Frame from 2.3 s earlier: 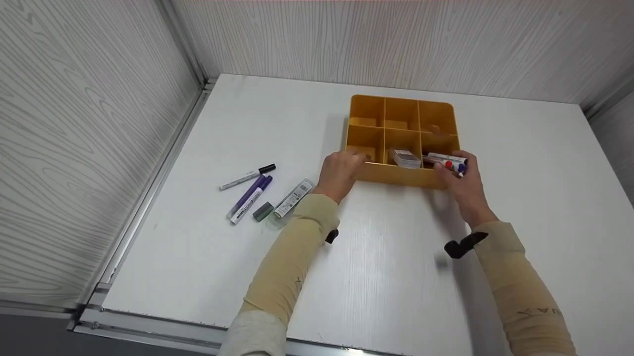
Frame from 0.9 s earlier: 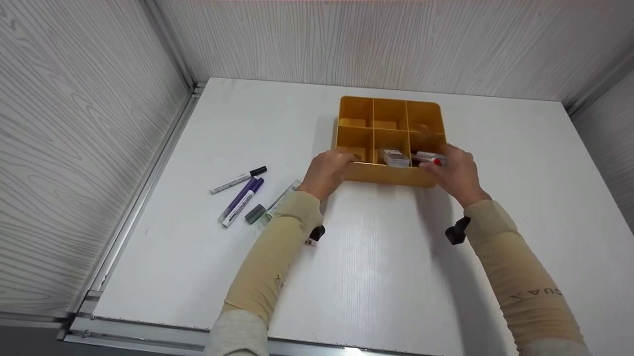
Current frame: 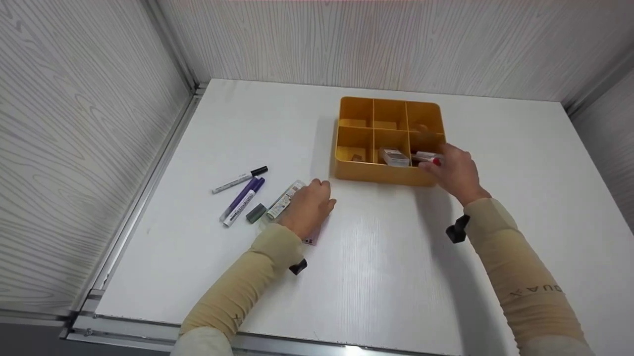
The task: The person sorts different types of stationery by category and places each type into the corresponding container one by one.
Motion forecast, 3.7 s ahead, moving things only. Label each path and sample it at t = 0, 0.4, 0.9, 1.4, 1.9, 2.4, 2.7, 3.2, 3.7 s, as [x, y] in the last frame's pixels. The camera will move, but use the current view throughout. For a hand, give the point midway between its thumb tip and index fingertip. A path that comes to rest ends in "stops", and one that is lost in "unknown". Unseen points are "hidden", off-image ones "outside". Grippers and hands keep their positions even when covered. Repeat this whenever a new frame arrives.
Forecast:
pink ruler: [315, 233] [326, 200] [332, 201] [349, 204] [362, 209] [378, 201] [387, 181] [414, 140] [422, 126]
left hand: [327, 190] [321, 211] [323, 213] [332, 210] [337, 211] [350, 205] [360, 186] [388, 149] [403, 134]

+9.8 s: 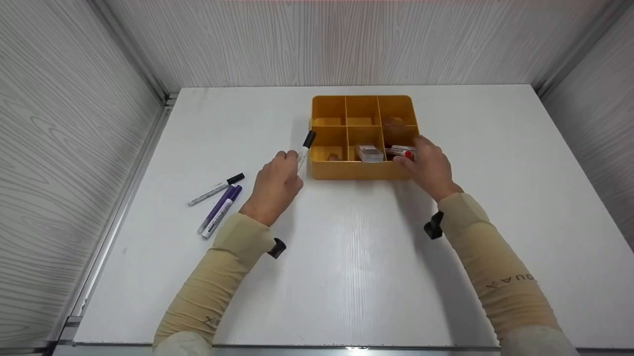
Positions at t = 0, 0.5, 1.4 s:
white marker with black cap: [302, 156] [339, 143] [391, 139]
left hand: [292, 163] [328, 149] [380, 144]

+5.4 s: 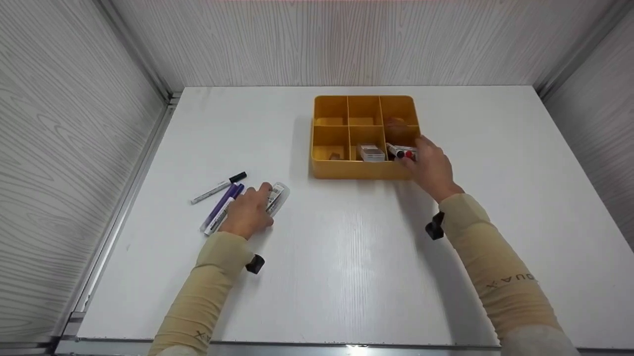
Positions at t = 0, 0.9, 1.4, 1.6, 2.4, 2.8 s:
clear plastic case with label: [274, 198] [274, 175] [288, 157] [296, 152] [351, 140] [370, 141]
left hand: [266, 199] [267, 176] [281, 158] [288, 154] [342, 146] [358, 145]

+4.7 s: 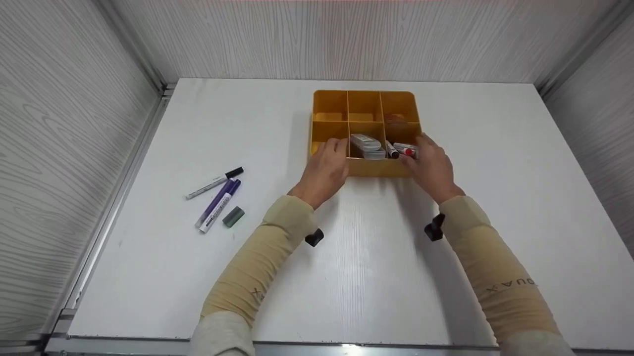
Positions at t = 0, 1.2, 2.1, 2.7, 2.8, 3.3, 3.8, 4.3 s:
dark green eraser: [233, 217] [233, 217] [233, 217] [239, 214] [239, 215] [251, 206] [288, 172] [314, 150]
left hand: [343, 146] [275, 171] [230, 198] [234, 209] [235, 209] [249, 198] [287, 166] [313, 148]

